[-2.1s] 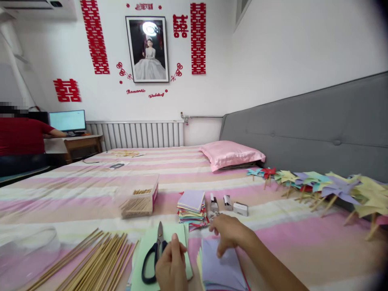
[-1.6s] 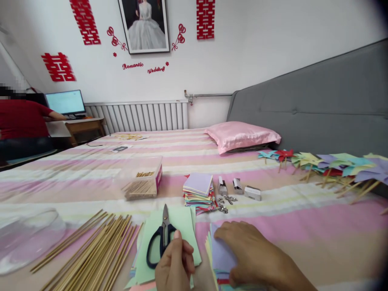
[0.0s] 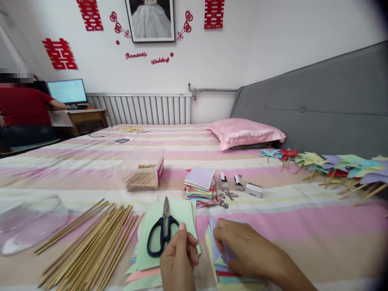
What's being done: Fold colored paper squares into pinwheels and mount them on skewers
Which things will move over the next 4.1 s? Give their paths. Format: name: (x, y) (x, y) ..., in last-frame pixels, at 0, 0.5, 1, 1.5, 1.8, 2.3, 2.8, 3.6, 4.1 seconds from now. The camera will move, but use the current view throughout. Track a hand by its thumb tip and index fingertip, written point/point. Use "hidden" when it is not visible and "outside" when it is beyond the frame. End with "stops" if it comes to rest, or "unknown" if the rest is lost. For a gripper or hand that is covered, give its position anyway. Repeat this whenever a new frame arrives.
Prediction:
lavender paper square: (228, 247) (240, 252) (233, 235) (230, 235) (229, 235) (222, 209) (224, 238) (222, 245) (220, 245)
left hand: (188, 222)/(196, 245) (195, 223)/(202, 244) (233, 240)/(229, 229) (220, 232)/(222, 246) (219, 233)/(221, 243) (194, 217)/(210, 226) (205, 225)/(215, 219) (215, 234)/(217, 238) (216, 235)/(219, 239)
right hand: (237, 262)/(223, 255) (233, 239)/(226, 246) (230, 208)/(219, 209) (237, 207)/(232, 185) (236, 215)/(226, 194) (238, 198)/(234, 198) (234, 218)/(239, 234) (242, 254)/(238, 252) (228, 245)/(234, 245)

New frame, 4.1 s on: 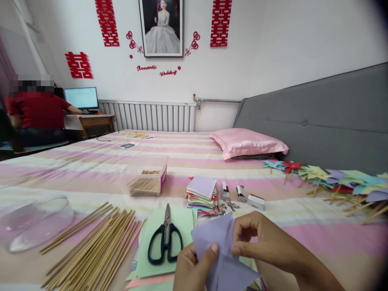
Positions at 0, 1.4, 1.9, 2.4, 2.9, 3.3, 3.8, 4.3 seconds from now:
lavender paper square: (222, 254) (222, 250) (218, 249) (211, 247) (199, 240) (201, 241) (199, 239) (202, 238)
left hand: (218, 244)/(221, 248) (226, 249)/(226, 253) (219, 247)/(219, 244) (211, 241)/(210, 243) (197, 236)/(197, 226) (203, 236)/(202, 228) (204, 238)/(201, 238) (205, 236)/(204, 238)
right hand: (230, 253)/(235, 254) (228, 245)/(227, 242) (224, 233)/(216, 217) (230, 217)/(224, 206) (230, 266)/(211, 261) (218, 261)/(214, 261) (207, 241)/(213, 247) (210, 235)/(217, 241)

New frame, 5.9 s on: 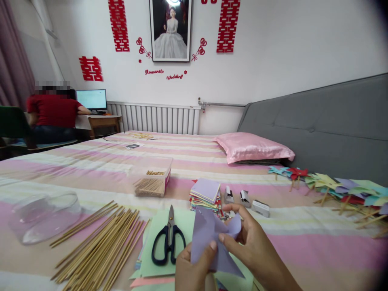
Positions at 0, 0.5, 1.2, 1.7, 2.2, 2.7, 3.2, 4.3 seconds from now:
lavender paper square: (215, 240) (223, 252) (221, 252) (212, 247) (202, 242) (201, 238) stops
left hand: (217, 240)/(216, 239) (226, 250)/(227, 251) (225, 248)/(224, 249) (213, 241)/(210, 244) (206, 236)/(204, 234) stops
right hand: (219, 233)/(223, 210) (229, 252)/(220, 214) (225, 227)/(225, 207) (241, 218)/(241, 207) (231, 273)/(210, 268) (212, 247)/(213, 253) (210, 239)/(218, 246) (210, 236)/(218, 231)

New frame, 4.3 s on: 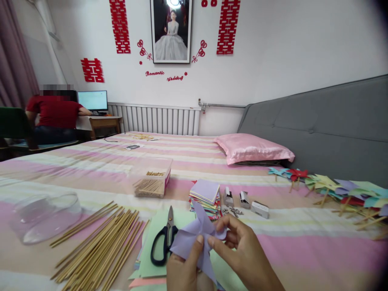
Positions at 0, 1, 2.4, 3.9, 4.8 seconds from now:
lavender paper square: (202, 238) (220, 242) (197, 241) (202, 234) (199, 238)
left hand: (204, 234)/(201, 233) (207, 235)/(211, 234) (199, 236)/(196, 239) (207, 238)/(206, 243) (201, 238)/(201, 246)
right hand: (208, 236)/(217, 231) (222, 232)/(219, 205) (221, 269)/(204, 270) (204, 238)/(210, 252) (244, 210)/(239, 207)

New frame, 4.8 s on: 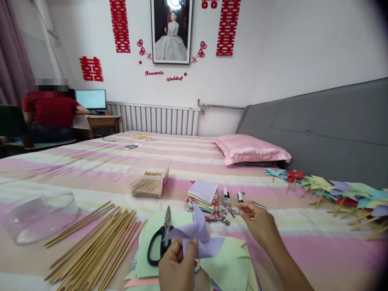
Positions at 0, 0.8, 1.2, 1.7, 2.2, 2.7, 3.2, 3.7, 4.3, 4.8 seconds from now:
lavender paper square: (196, 238) (202, 239) (202, 239) (201, 239) (201, 239) (202, 239) (201, 238) (204, 234) (205, 237) (207, 238)
small metal pin: hidden hidden hidden hidden hidden hidden (238, 215) (210, 249) stops
left hand: (198, 238)/(198, 246) (205, 239)/(203, 245) (205, 240)/(203, 246) (204, 240)/(202, 246) (204, 240)/(202, 246) (204, 240)/(203, 244) (205, 238)/(203, 244) (208, 240)/(206, 250) (212, 242)/(212, 249) (212, 244)/(211, 253)
right hand: (241, 211)/(236, 208) (237, 222)/(232, 220) (231, 215)/(232, 218) (237, 210)/(237, 213) (237, 212)/(236, 213) (237, 223)/(239, 227) (240, 218)/(237, 221) (212, 247)/(213, 255) (214, 242)/(215, 252) (215, 245)/(217, 258)

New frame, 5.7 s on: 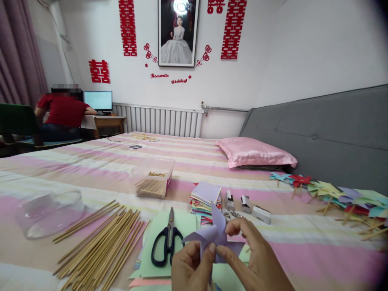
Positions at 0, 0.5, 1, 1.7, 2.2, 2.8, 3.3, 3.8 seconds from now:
lavender paper square: (214, 238) (217, 240) (217, 240) (219, 240) (220, 245) (230, 234) (233, 236) (234, 236)
left hand: (220, 244)/(218, 254) (218, 246)/(219, 244) (216, 244)/(215, 246) (222, 244)/(222, 250) (225, 252)/(220, 251) (160, 236)/(162, 231) unknown
right hand: (224, 245)/(226, 236) (217, 242)/(209, 232) (217, 242)/(208, 226) (217, 240)/(210, 228) (218, 245)/(212, 238) (229, 230)/(222, 226) (231, 233)/(222, 227) (232, 234)/(223, 226)

